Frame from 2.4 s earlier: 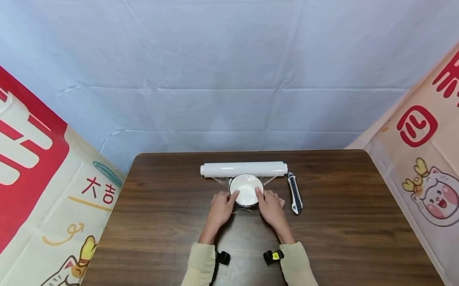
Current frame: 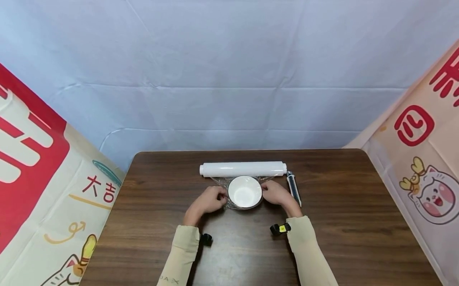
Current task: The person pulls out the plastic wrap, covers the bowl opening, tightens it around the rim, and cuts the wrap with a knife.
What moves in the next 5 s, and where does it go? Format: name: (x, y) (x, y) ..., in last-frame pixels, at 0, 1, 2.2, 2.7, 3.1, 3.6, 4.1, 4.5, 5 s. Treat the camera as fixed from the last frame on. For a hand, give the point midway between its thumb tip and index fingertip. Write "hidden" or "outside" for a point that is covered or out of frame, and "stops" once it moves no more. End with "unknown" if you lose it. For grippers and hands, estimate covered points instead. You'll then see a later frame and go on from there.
left hand: (231, 199) (229, 200) (237, 192) (247, 202) (244, 195) (237, 190) (233, 188) (236, 189) (238, 191)

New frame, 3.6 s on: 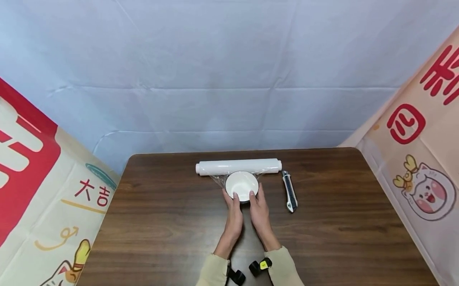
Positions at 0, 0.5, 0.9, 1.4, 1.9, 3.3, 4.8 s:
left hand: (233, 191) (229, 189) (232, 190) (235, 192) (234, 192) (249, 203) (215, 167)
right hand: (261, 187) (260, 186) (261, 188) (260, 190) (261, 189) (276, 163) (289, 172)

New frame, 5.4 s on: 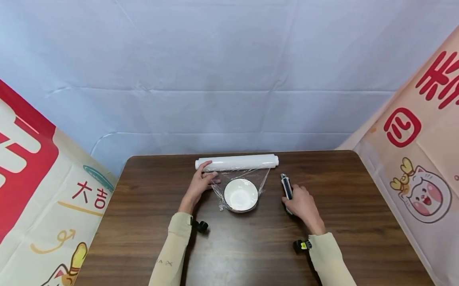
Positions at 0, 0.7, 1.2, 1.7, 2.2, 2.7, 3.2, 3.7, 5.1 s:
black and white utility knife: (288, 192) (288, 177) (277, 171) (263, 162) (257, 159) (243, 159) (229, 164) stops
right hand: (292, 193) (290, 175) (283, 170) (271, 163) (264, 160) (248, 161) (238, 166) (234, 168) (238, 166)

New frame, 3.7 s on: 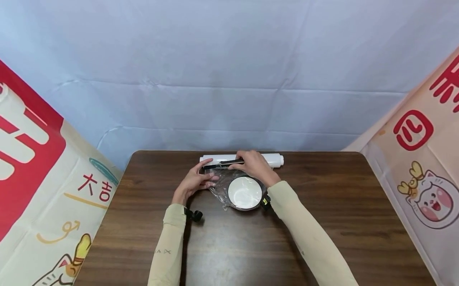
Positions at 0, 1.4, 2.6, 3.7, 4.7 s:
black and white utility knife: (229, 163) (232, 162) (234, 164) (267, 160) (266, 155)
left hand: (218, 166) (218, 167) (218, 166) (218, 167) (243, 164)
right hand: (239, 165) (243, 164) (241, 166) (275, 160) (274, 157)

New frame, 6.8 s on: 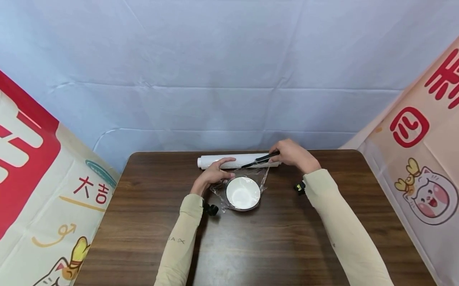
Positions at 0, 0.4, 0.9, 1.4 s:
black and white utility knife: (265, 158) (269, 158) (279, 156) (288, 155)
right hand: (274, 159) (278, 158) (287, 158) (295, 156)

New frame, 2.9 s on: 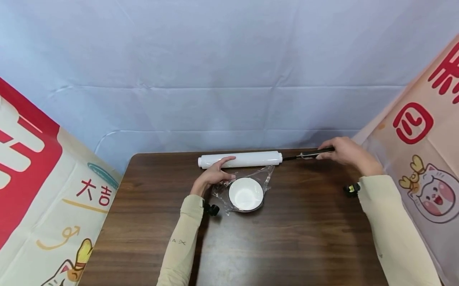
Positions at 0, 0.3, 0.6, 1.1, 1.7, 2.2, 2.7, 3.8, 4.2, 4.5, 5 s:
black and white utility knife: (316, 153) (315, 161) (308, 176) (304, 181) (303, 182) (302, 184) (303, 187) (309, 192) (310, 194) stops
left hand: (241, 166) (241, 166) (239, 165) (230, 167) (216, 175) (235, 197) stops
right hand: (322, 155) (322, 163) (315, 181) (309, 186) (309, 190) (308, 192) (309, 195) (314, 197) stops

